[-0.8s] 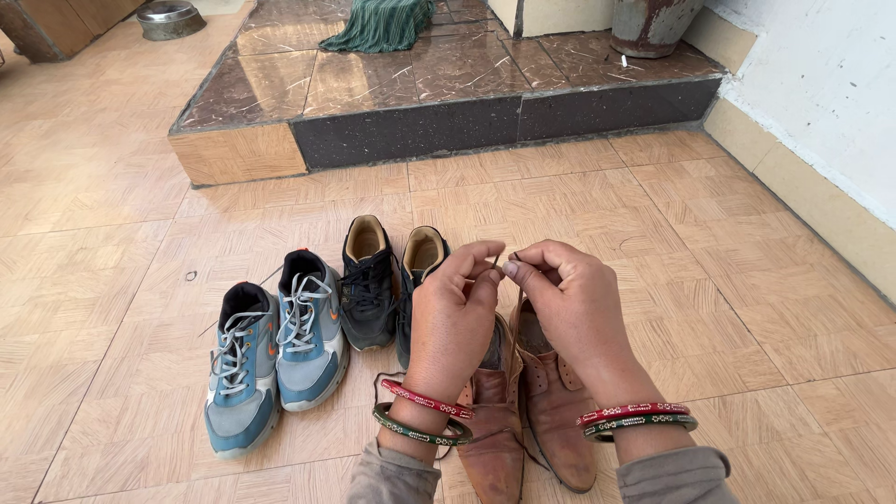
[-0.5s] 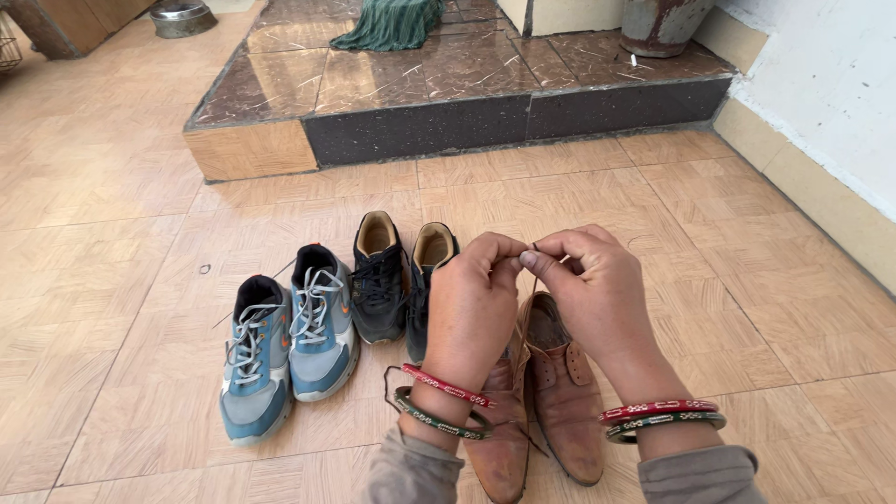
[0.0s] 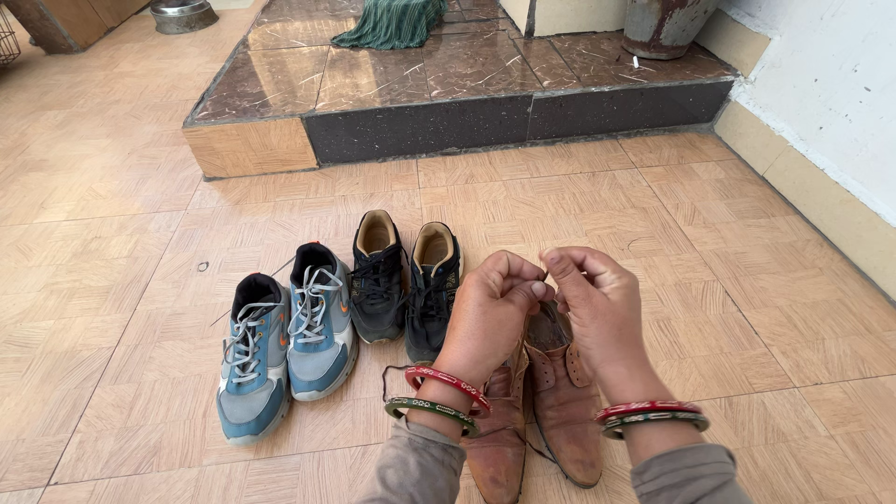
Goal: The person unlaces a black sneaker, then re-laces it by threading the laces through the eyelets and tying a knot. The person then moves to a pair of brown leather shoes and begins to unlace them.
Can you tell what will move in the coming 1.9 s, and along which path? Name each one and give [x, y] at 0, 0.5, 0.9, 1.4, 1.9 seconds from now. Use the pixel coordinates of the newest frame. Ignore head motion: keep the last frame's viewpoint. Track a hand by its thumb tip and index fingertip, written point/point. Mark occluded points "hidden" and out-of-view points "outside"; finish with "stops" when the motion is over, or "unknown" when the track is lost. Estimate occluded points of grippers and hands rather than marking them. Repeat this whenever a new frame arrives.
dark brown shoelace: [539, 301] [388, 383] [387, 387] [387, 369] [387, 395]
left hand: [539, 281]/[543, 276] [541, 268]/[545, 266] [538, 258]/[542, 256] [480, 304]/[481, 298] [477, 392]/[467, 398]
right hand: [551, 259]/[545, 265] [486, 483]/[483, 437] [486, 481]/[482, 439] [493, 470]/[489, 431] [492, 466]/[489, 427]

